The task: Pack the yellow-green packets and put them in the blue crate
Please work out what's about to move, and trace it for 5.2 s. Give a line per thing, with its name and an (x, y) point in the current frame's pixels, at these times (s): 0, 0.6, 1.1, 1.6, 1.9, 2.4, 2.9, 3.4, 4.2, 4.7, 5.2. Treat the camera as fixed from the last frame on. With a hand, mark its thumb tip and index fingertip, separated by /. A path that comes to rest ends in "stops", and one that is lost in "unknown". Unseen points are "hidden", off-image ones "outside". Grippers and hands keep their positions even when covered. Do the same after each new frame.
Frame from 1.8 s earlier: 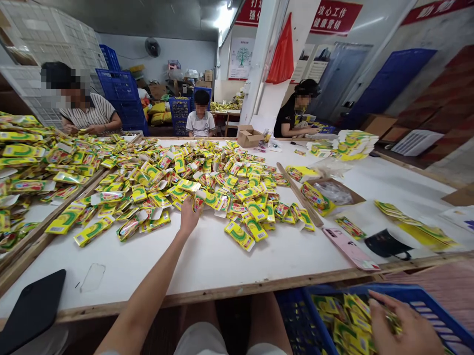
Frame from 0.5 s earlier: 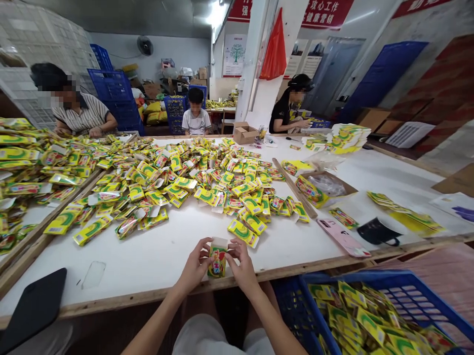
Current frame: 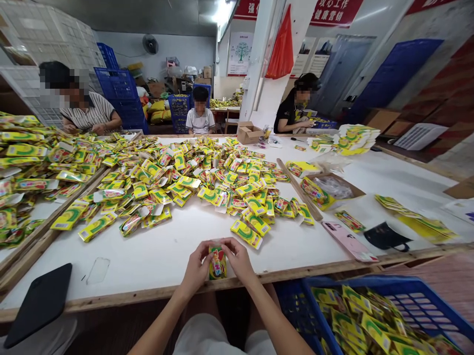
yellow-green packet: (246, 234) (246, 234) (246, 234) (246, 234) (246, 234) (246, 234) (250, 236) (227, 260) (224, 264) (245, 261) hidden
left hand: (213, 252)/(216, 244) (214, 248)/(215, 248) (213, 252)/(215, 251) (217, 253)/(218, 251) (217, 249)/(218, 250) (217, 255)/(219, 246) (248, 244)/(253, 231) (223, 253)/(223, 244) (219, 247)/(219, 246) (207, 238)/(208, 232) unknown
right hand: (223, 245)/(219, 242) (220, 245)/(218, 248) (221, 251)/(219, 251) (226, 253)/(223, 248) (224, 252)/(222, 249) (231, 249)/(229, 248) (290, 272)/(286, 270) (232, 252)/(230, 244) (225, 243)/(222, 246) (254, 252)/(251, 251) (320, 275)/(318, 275)

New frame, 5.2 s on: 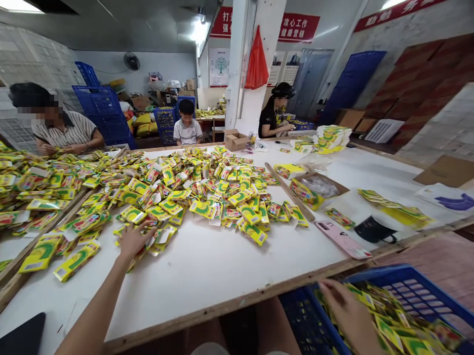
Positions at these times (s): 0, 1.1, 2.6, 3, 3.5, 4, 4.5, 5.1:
yellow-green packet: hidden (189, 283) (193, 276) (221, 276) (222, 287) (222, 290) (222, 288) hidden
right hand: (322, 285)/(320, 284) (246, 263)/(242, 260) (348, 282)/(343, 279) (229, 278)/(230, 267) (228, 270)/(223, 268) (223, 271)/(219, 270) (231, 276)/(224, 272) (253, 282)/(250, 278)

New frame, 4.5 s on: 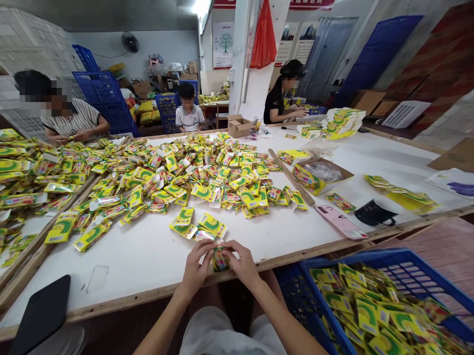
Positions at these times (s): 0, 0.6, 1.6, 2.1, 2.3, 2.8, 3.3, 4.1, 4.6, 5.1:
yellow-green packet: (204, 237) (214, 240) (218, 257) (218, 259) (217, 258) (252, 253) hidden hidden hidden hidden
yellow-green packet: (183, 229) (183, 229) (183, 229) (183, 229) (183, 229) (183, 229) (214, 242) (223, 257) (224, 256) hidden
left hand: (211, 251)/(217, 243) (215, 247)/(220, 230) (214, 252)/(215, 241) (215, 248)/(216, 244) (214, 243)/(215, 241) (198, 241)/(205, 231) (210, 232)/(214, 231) (221, 247)/(222, 241) (221, 244)/(223, 241) (218, 229)/(221, 217)
right hand: (228, 248)/(223, 246) (249, 254)/(247, 252) (225, 242)/(219, 242) (221, 245)/(217, 243) (220, 240)/(217, 240) (261, 243)/(256, 240) (262, 253)/(260, 246) (229, 243)/(224, 240) (227, 242)/(224, 242) (338, 256)/(337, 255)

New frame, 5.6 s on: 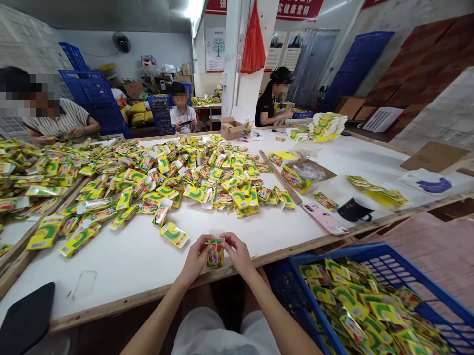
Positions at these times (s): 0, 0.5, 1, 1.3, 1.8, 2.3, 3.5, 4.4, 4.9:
yellow-green packet: (216, 252) (212, 256) (211, 256) (254, 245) hidden hidden hidden hidden hidden
yellow-green packet: (174, 235) (174, 235) (174, 235) (174, 235) (195, 242) (199, 257) stops
left hand: (214, 244)/(215, 239) (209, 243)/(212, 241) (210, 246)/(212, 242) (186, 243)/(194, 233) (195, 234)/(194, 227) (198, 244)/(203, 243) (199, 244)/(201, 244) (199, 245)/(202, 243) (201, 250)/(205, 246)
right hand: (222, 241)/(219, 237) (215, 241)/(213, 242) (215, 243)/(211, 242) (259, 239)/(256, 236) (238, 246)/(236, 243) (208, 243)/(205, 242) (204, 240)/(204, 243) (201, 240)/(206, 241) (203, 249)/(203, 246)

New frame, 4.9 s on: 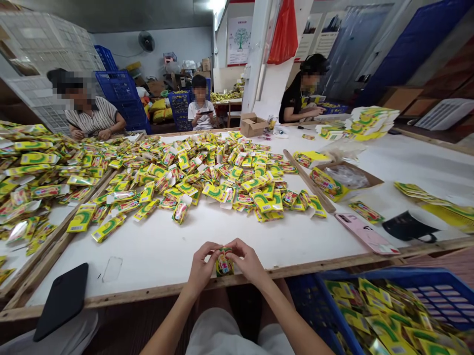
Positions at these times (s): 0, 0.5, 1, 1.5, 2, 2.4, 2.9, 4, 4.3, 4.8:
yellow-green packet: (181, 210) (185, 209) (229, 252) (226, 264) (226, 263) (289, 256) hidden hidden hidden hidden
yellow-green packet: hidden hidden hidden hidden hidden (264, 204) (264, 205) (230, 255) (233, 260) (232, 261)
left hand: (222, 254)/(226, 249) (188, 212)/(180, 202) (228, 255)/(223, 238) (223, 249)/(224, 244) (222, 246)/(223, 245) (220, 252)/(220, 241) (223, 255)/(225, 254) (229, 250)/(226, 238) (231, 250)/(232, 245) (230, 250)/(230, 244)
right hand: (224, 253)/(224, 249) (347, 268)/(346, 263) (237, 247)/(236, 238) (231, 247)/(227, 245) (230, 244)/(228, 245) (295, 247)/(289, 242) (261, 214)/(263, 206) (237, 257)/(237, 237) (238, 257)/(234, 239) (236, 249)/(234, 243)

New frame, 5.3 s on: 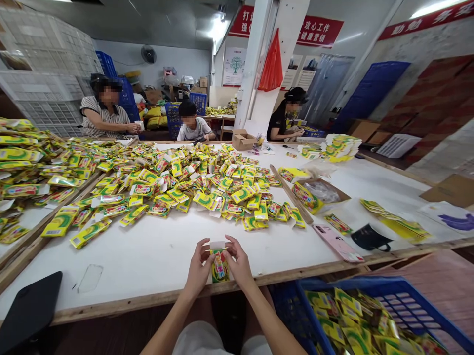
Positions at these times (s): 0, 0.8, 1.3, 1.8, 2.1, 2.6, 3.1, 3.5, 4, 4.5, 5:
yellow-green packet: (205, 200) (205, 200) (205, 200) (204, 199) (210, 201) (218, 263) (216, 267) (215, 265) (260, 262) hidden hidden
yellow-green packet: hidden hidden hidden hidden hidden (201, 197) (201, 197) (201, 197) (201, 197) (205, 211) (218, 260)
left hand: (216, 254)/(212, 240) (217, 248)/(218, 248) (217, 256)/(221, 253) (206, 208)/(215, 200) (207, 208)/(207, 200) (215, 253)/(216, 247) (213, 253)/(214, 250) (213, 248)/(213, 249) (215, 243)/(213, 236) (211, 213)/(209, 212) (212, 248)/(211, 241)
right hand: (224, 251)/(225, 237) (222, 246)/(222, 247) (226, 253)/(224, 254) (341, 283)/(338, 280) (273, 264)/(270, 261) (227, 256)/(227, 248) (219, 252)/(215, 251) (218, 246)/(216, 249) (266, 254)/(263, 251) (306, 279)/(301, 275) (221, 254)/(222, 245)

